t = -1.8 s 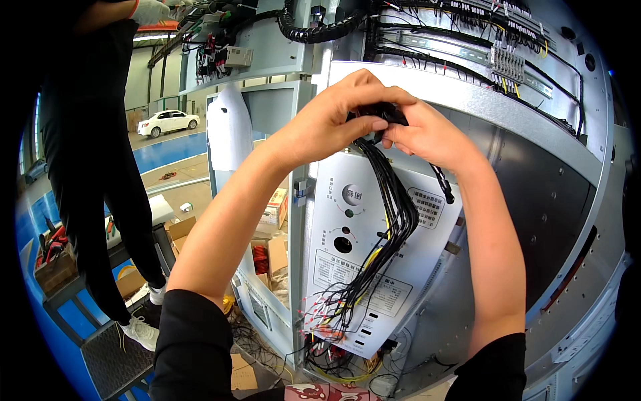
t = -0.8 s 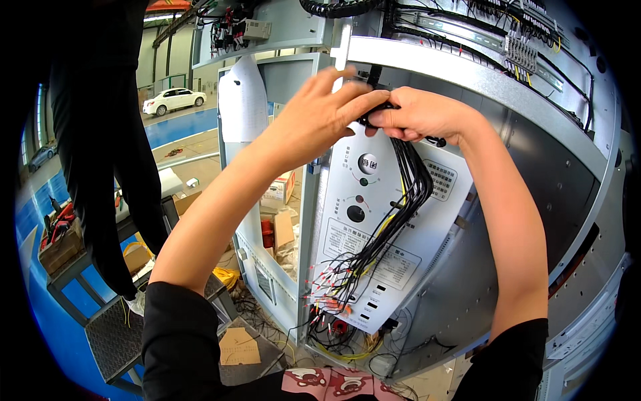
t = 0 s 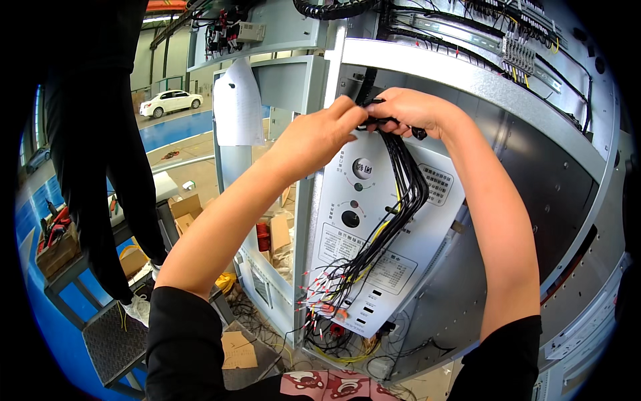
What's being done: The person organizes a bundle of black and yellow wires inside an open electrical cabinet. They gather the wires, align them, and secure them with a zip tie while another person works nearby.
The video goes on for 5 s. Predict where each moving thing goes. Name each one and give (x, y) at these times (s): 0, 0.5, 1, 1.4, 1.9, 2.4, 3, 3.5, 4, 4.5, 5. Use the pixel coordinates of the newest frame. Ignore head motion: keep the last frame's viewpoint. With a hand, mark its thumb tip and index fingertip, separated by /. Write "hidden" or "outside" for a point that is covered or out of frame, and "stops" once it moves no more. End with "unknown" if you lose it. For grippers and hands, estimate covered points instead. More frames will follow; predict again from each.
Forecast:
bundle of black and yellow wires: (412, 198) (406, 194) (430, 143) (409, 178) (413, 185) (395, 194) (390, 197) stops
black spiral cable wrap: (379, 118) (347, 121) (361, 154) (443, 163) (438, 157) (450, 111) (435, 111) (448, 103) (446, 98) (441, 80) (408, 83)
left hand: (352, 138)/(359, 118) (340, 115)/(341, 122) (352, 136)/(358, 143) (408, 144)/(418, 149) (429, 147)/(434, 145) (423, 177)/(433, 147) (406, 114)/(406, 105) (438, 127)/(432, 128) (441, 106)/(440, 119) (429, 79)/(425, 72) (399, 46)/(382, 44)
right hand: (365, 111)/(374, 128) (386, 159)/(396, 122) (386, 76)/(387, 84) (390, 143)/(379, 115) (438, 167)/(434, 139) (465, 119)/(465, 113) (459, 118)/(455, 104) (466, 115)/(457, 88) (453, 119)/(458, 99) (442, 65)/(433, 68) (396, 79)/(402, 54)

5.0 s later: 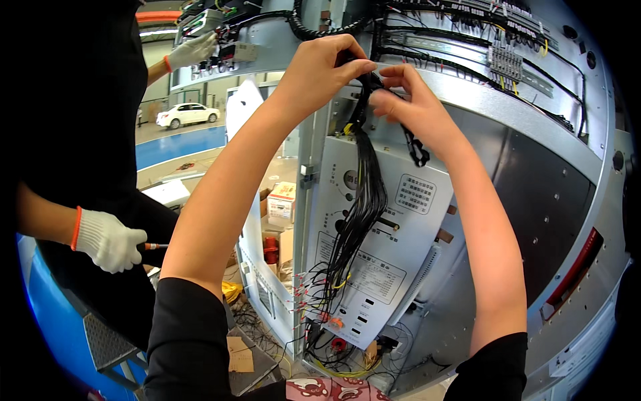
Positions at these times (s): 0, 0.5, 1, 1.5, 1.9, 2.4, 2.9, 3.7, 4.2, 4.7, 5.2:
bundle of black and yellow wires: (371, 203) (371, 203) (371, 203) (371, 203) (363, 203) (374, 201) (421, 180) (414, 126) (352, 166) (352, 209) (399, 285)
black spiral cable wrap: (386, 98) (387, 117) (336, 117) (344, 123) (345, 179) (347, 154) (312, 202) (344, 210) (380, 205) (443, 196) (421, 202)
left hand: (373, 65)/(360, 64) (343, 115)/(372, 92) (330, 104)/(327, 119) (338, 129)/(332, 118) (339, 177)/(349, 179) (373, 227)/(388, 230) (435, 219)/(429, 205) (433, 93)/(438, 106) (378, 102)/(401, 110) (350, 222)/(352, 215) (374, 196)/(368, 177)
right hand: (373, 95)/(382, 72) (365, 111)/(362, 120) (347, 130)/(341, 106) (356, 107)/(356, 106) (369, 182)/(369, 183) (373, 179)/(372, 166) (348, 208)/(343, 198) (390, 127)/(385, 129) (364, 126)/(367, 119) (426, 136)/(410, 120) (387, 180)/(391, 169)

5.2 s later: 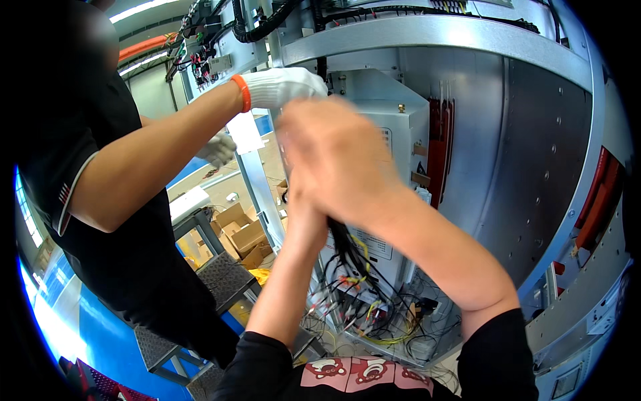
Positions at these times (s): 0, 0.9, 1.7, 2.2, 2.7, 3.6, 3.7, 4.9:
bundle of black and yellow wires: (339, 233) (263, 165) (251, 138) (300, 164) (258, 138) (282, 166) (290, 173) (342, 171)
black spiral cable wrap: (349, 148) (317, 168) (287, 154) (275, 119) (269, 128) (351, 265) (361, 262) (295, 342)
left hand: (316, 154)/(316, 139) (266, 160)/(282, 156) (249, 89)/(275, 88) (304, 192)/(306, 188) (259, 78)/(285, 77) (296, 174)/(301, 172) (304, 184)/(307, 182) (297, 354)/(313, 353)
right hand: (287, 138)/(295, 127) (318, 113)/(315, 102) (271, 162)/(288, 148) (189, 173)/(201, 134) (289, 135)/(310, 121) (352, 276)/(350, 277) (358, 273)/(355, 275) (313, 363)/(307, 357)

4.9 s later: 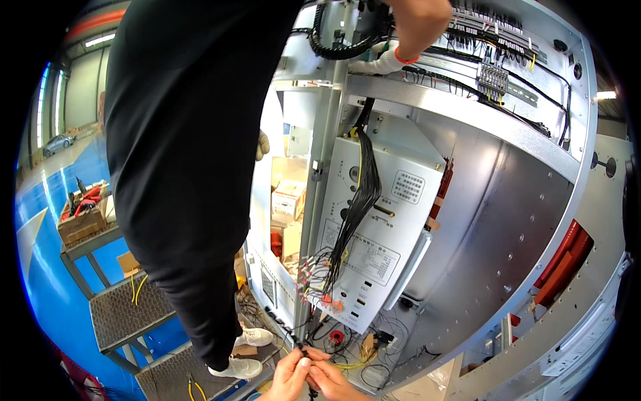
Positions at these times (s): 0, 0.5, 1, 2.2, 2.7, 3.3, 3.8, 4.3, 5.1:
bundle of black and yellow wires: (367, 195) (367, 195) (367, 195) (367, 195) (367, 195) (367, 195) (367, 195) (367, 195) (350, 205)
black spiral cable wrap: (301, 349) (278, 373) outside (164, 390) stops
left hand: (311, 359)/(322, 359) (263, 366)/(276, 365) outside outside/(158, 397) outside outside unknown
right hand: (308, 370)/(300, 366) (289, 399)/(282, 398) outside outside unknown

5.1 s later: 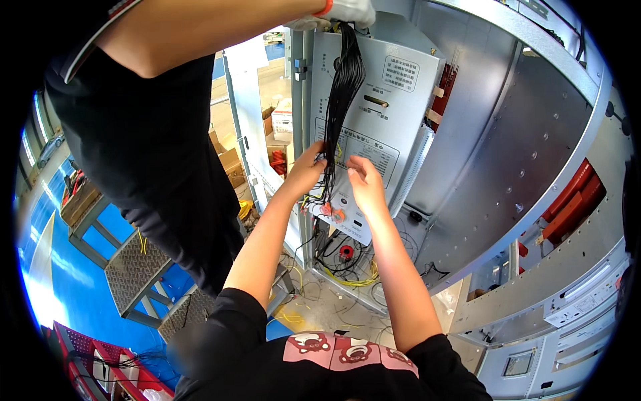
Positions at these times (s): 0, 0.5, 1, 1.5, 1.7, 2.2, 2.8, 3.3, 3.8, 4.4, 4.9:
bundle of black and yellow wires: (340, 100) (348, 119) (364, 129) (362, 107) (356, 101) (344, 98) (354, 127) (364, 136) (352, 112) (345, 108) (360, 97)
left hand: (324, 160)/(326, 144) (339, 171)/(346, 176) (376, 171)/(370, 181) (358, 167)/(356, 175) (356, 175)/(349, 174) (353, 163)/(348, 159) (362, 163)/(356, 159) (367, 179)/(363, 176) (361, 183)/(356, 177) (351, 172)/(347, 176) (356, 162)/(351, 181)
right hand: (350, 170)/(351, 159) (367, 183)/(363, 186) (383, 210)/(371, 222) (364, 246)/(363, 249) (359, 281)/(355, 280) (511, 217)/(516, 207) (544, 167)/(567, 171) (543, 169)/(560, 171) (542, 177)/(563, 174) (539, 176)/(561, 172) (539, 179)/(558, 173)

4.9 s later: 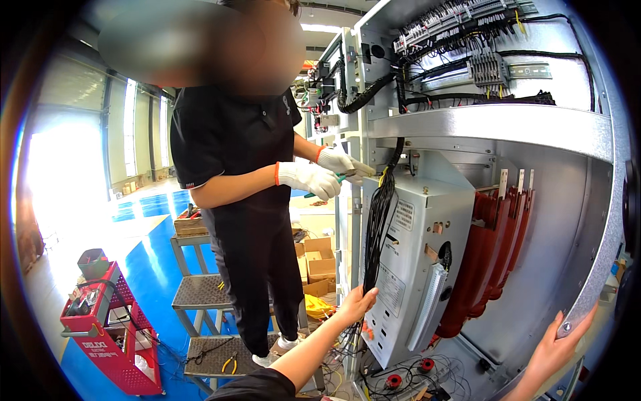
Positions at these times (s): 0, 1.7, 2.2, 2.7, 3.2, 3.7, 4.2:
bundle of black and yellow wires: (377, 233) (394, 224) (385, 216) (396, 232) (376, 224) (396, 225) (405, 222)
left hand: (376, 287)/(369, 301) (387, 258)/(389, 266) (380, 256)/(376, 261) (396, 277)/(389, 265) (384, 264)/(383, 268) (390, 268)/(384, 267) (392, 269)/(387, 269)

